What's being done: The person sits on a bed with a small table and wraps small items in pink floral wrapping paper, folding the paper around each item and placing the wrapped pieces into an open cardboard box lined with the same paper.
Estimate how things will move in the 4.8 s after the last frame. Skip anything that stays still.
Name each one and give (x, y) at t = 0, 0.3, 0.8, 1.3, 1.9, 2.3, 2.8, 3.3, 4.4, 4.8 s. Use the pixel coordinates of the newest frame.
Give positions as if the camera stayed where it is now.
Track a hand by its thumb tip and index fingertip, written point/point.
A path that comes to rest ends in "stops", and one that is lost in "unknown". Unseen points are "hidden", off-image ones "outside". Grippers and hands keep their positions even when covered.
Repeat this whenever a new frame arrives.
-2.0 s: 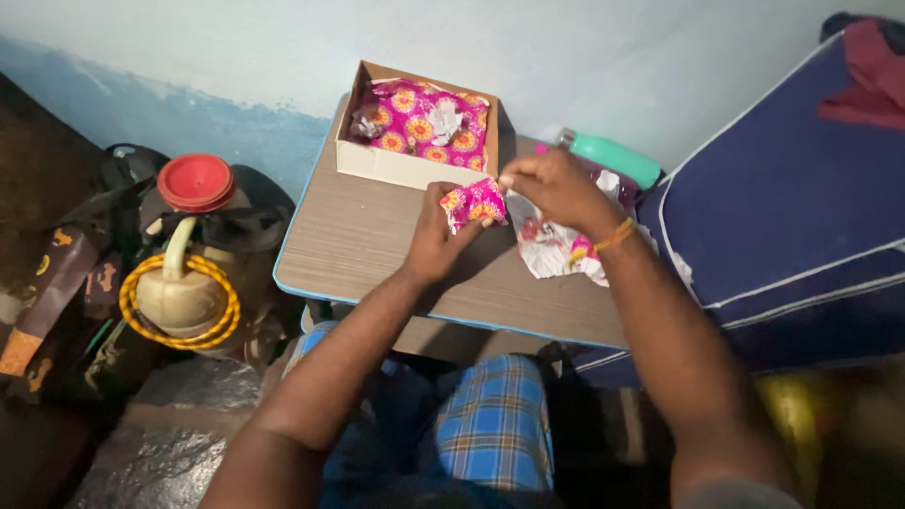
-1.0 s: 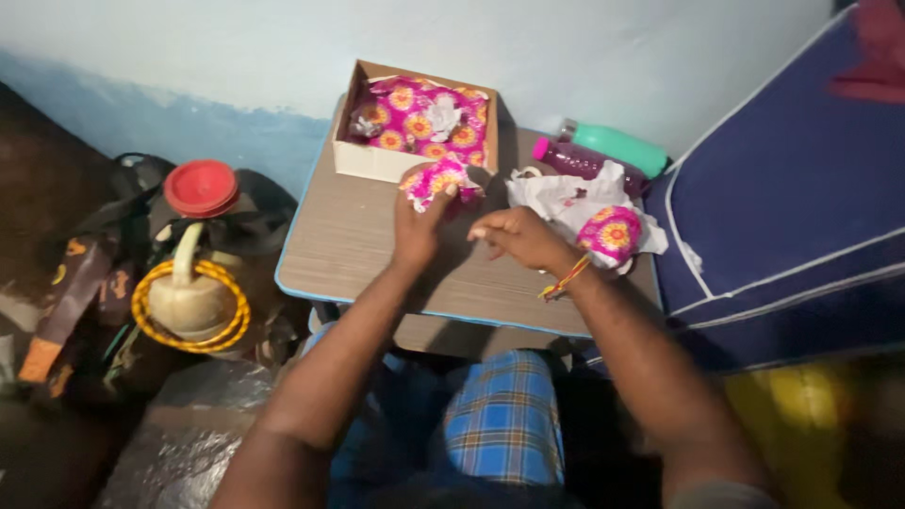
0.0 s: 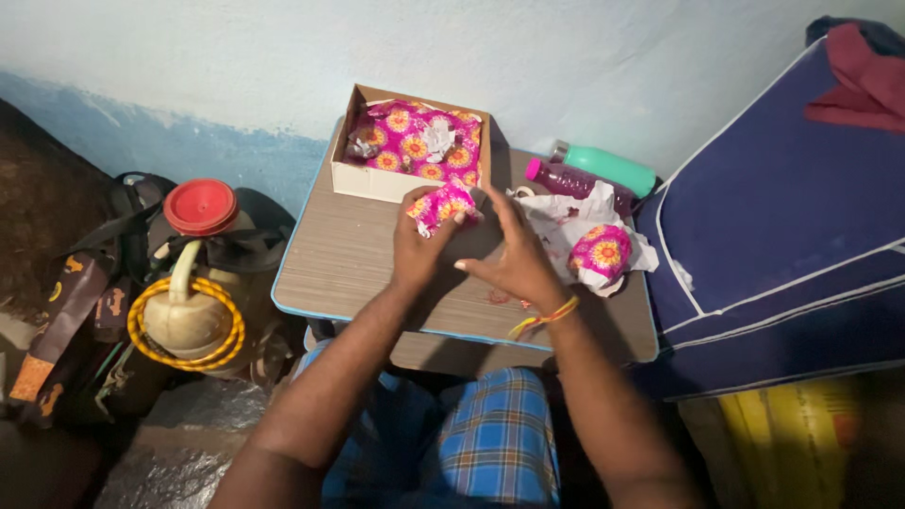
small item wrapped in pink floral paper: (443, 208) (458, 211) (502, 213) (525, 207) (535, 208) (525, 209) (523, 210) (519, 209) (513, 213) (512, 213)
open cardboard box: (413, 146) (413, 146) (413, 146) (402, 162) (403, 241) stops
crumpled white paper wad: (438, 137) (438, 137) (438, 137) (438, 137) (438, 137) (438, 137) (438, 137) (438, 137) (425, 205) (446, 224)
left hand: (458, 217)/(436, 191) (459, 226)/(448, 196) (445, 219)/(432, 185) (408, 207)/(414, 188) (340, 273)/(358, 256) (367, 226)/(366, 208) (379, 227)/(382, 221) (385, 245)/(384, 236) (415, 228)/(414, 226) (443, 227)/(434, 227)
right hand: (464, 266)/(489, 189) (458, 257)/(488, 199) (487, 236)/(521, 199) (502, 221)/(540, 202) (516, 220)/(553, 207) (506, 221)/(543, 203) (503, 222)/(537, 206) (500, 223)/(533, 206) stops

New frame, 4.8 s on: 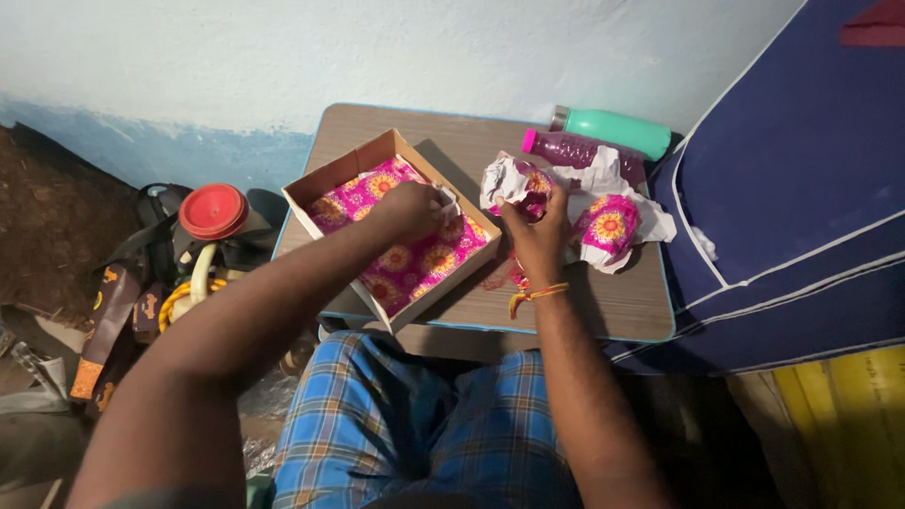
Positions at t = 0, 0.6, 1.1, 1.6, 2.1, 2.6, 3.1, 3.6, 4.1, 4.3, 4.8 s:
small item wrapped in pink floral paper: (518, 188) (537, 185) (552, 185) (544, 183) (527, 183) (526, 182) (526, 183) (526, 181) (568, 175) (576, 180) (581, 190)
pink floral wrapping paper sheet: (403, 249) (403, 249) (403, 249) (403, 249) (404, 232) (404, 229) (402, 219) (413, 69) (439, 74) (458, 85) (508, 141)
crumpled white paper wad: (447, 206) (480, 124) (508, 156) (472, 156) stops
left hand: (449, 209)/(441, 210) (472, 151)/(471, 148) (483, 193)/(472, 171) (451, 123)/(431, 123) (370, 209)/(363, 190) (378, 205)/(371, 191) (358, 160)/(352, 154) (347, 45)/(310, 17) (382, 68)/(362, 58) (414, 86)/(397, 79) (444, 147)/(439, 124)
right hand: (500, 202)/(534, 182) (513, 202)/(559, 187) (527, 195)/(576, 187) (523, 196)/(571, 186) (509, 198)/(545, 181) (508, 198)/(545, 182) (508, 198)/(545, 183) (508, 196)/(544, 178) (575, 193)/(571, 186) (599, 205)/(581, 176) (610, 212)/(593, 168)

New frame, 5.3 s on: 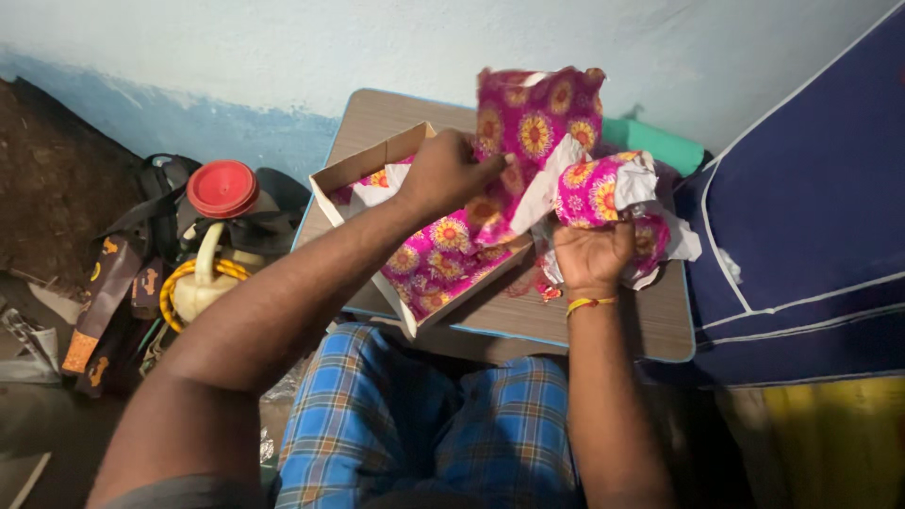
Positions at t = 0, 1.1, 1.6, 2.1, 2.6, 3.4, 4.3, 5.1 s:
small item wrapped in pink floral paper: (601, 189) (612, 182) (620, 186) (636, 193) (615, 186) (577, 210) (543, 234) (442, 245)
open cardboard box: (420, 233) (419, 225) (422, 219) (413, 184) (414, 146) (425, 142) stops
pink floral wrapping paper sheet: (532, 147) (539, 152) (539, 152) (539, 152) (539, 152) (449, 220) (430, 265) (438, 280)
left hand: (503, 161)/(478, 181) (392, 212)/(391, 189) (381, 277)/(382, 245) (420, 249)/(413, 223) (445, 225)/(426, 158) (422, 256)/(438, 227) (379, 245)/(361, 242) (389, 243)/(375, 234)
right hand: (627, 220)/(615, 181) (636, 209)/(610, 182) (641, 215)/(617, 188) (657, 218)/(634, 182) (638, 220)/(613, 189) (607, 242)/(572, 210) (550, 248)/(555, 233) (435, 262)/(463, 208)

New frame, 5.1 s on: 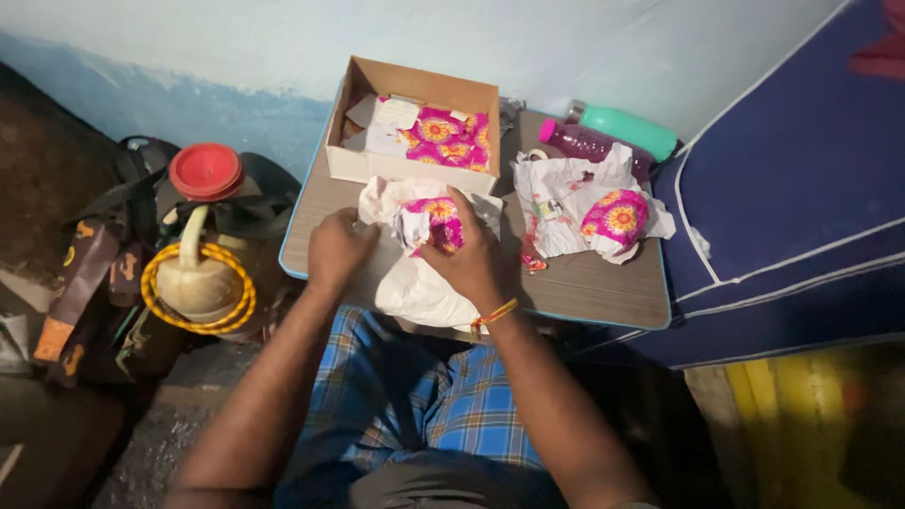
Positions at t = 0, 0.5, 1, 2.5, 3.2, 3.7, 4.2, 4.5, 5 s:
small item wrapped in pink floral paper: (431, 226) (426, 223) (421, 222) (410, 243) (414, 236) (395, 226) (381, 222) (390, 219) (392, 215)
pink floral wrapping paper sheet: (427, 262) (418, 256) (414, 251) (410, 238) (408, 240) (405, 239) (407, 236) (408, 235) (397, 246)
left hand: (376, 226)/(361, 218) (375, 221)/(363, 215) (372, 227)/(362, 212) (394, 160)/(397, 152) (365, 237)/(333, 228) (364, 218)/(351, 217) (355, 196)/(342, 195) (366, 197)/(352, 200) (370, 196)/(363, 197)
right hand: (424, 243)/(451, 190) (416, 236)/(438, 196) (410, 235)/(434, 195) (426, 262)/(408, 224) (424, 256)/(411, 206) (413, 240)/(389, 195) (406, 236)/(376, 187) (408, 237)/(378, 188) (390, 235)/(381, 194)

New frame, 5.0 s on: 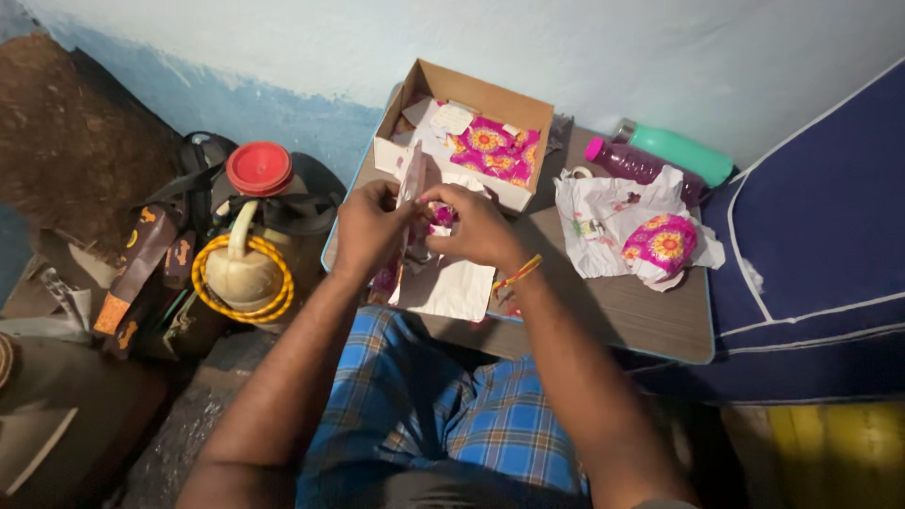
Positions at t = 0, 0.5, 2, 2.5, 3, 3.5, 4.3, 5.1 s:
pink floral wrapping paper sheet: (438, 254) (438, 253) (449, 236) (452, 239) (441, 234) stops
left hand: (415, 203)/(407, 203) (417, 198)/(411, 198) (429, 225)/(418, 195) (430, 228)/(424, 193) (440, 231)/(431, 199) (427, 228)/(435, 197) (435, 236)/(440, 209) (437, 232)/(432, 219)
right hand: (431, 243)/(425, 202) (431, 240)/(431, 212) (422, 285)/(422, 254) (476, 238)/(497, 221) (449, 222)/(456, 215) (452, 224)/(450, 215) (448, 225)/(453, 217) (454, 226)/(456, 219)

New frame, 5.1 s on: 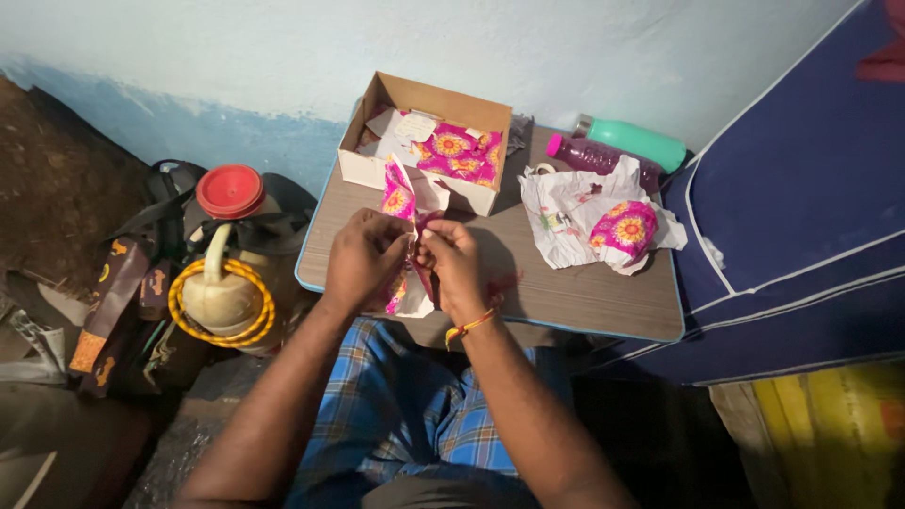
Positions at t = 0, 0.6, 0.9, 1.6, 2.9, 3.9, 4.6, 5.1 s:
small item wrapped in pink floral paper: hidden (419, 241) (416, 234) (406, 238) (585, 215) stops
pink floral wrapping paper sheet: (409, 238) (421, 243) (422, 243) (409, 250) (417, 259) (426, 265) (424, 258) (417, 248)
pink plastic bottle: (601, 160) (601, 160) (601, 160) (601, 160) (601, 160) (607, 159) (612, 91) (468, 238)
left hand: (408, 240)/(402, 227) (404, 242)/(406, 226) (402, 237)/(400, 225) (357, 216)/(362, 219) (352, 229)/(352, 228) (355, 233)/(353, 233) (353, 227)/(351, 228) (352, 222)/(353, 223)
right hand: (425, 232)/(427, 226) (449, 240)/(455, 223) (423, 255)/(436, 207) (402, 266)/(412, 207) (569, 210)/(616, 181) (570, 164)/(573, 150) (617, 34)/(622, 7) (467, 175)/(463, 178)

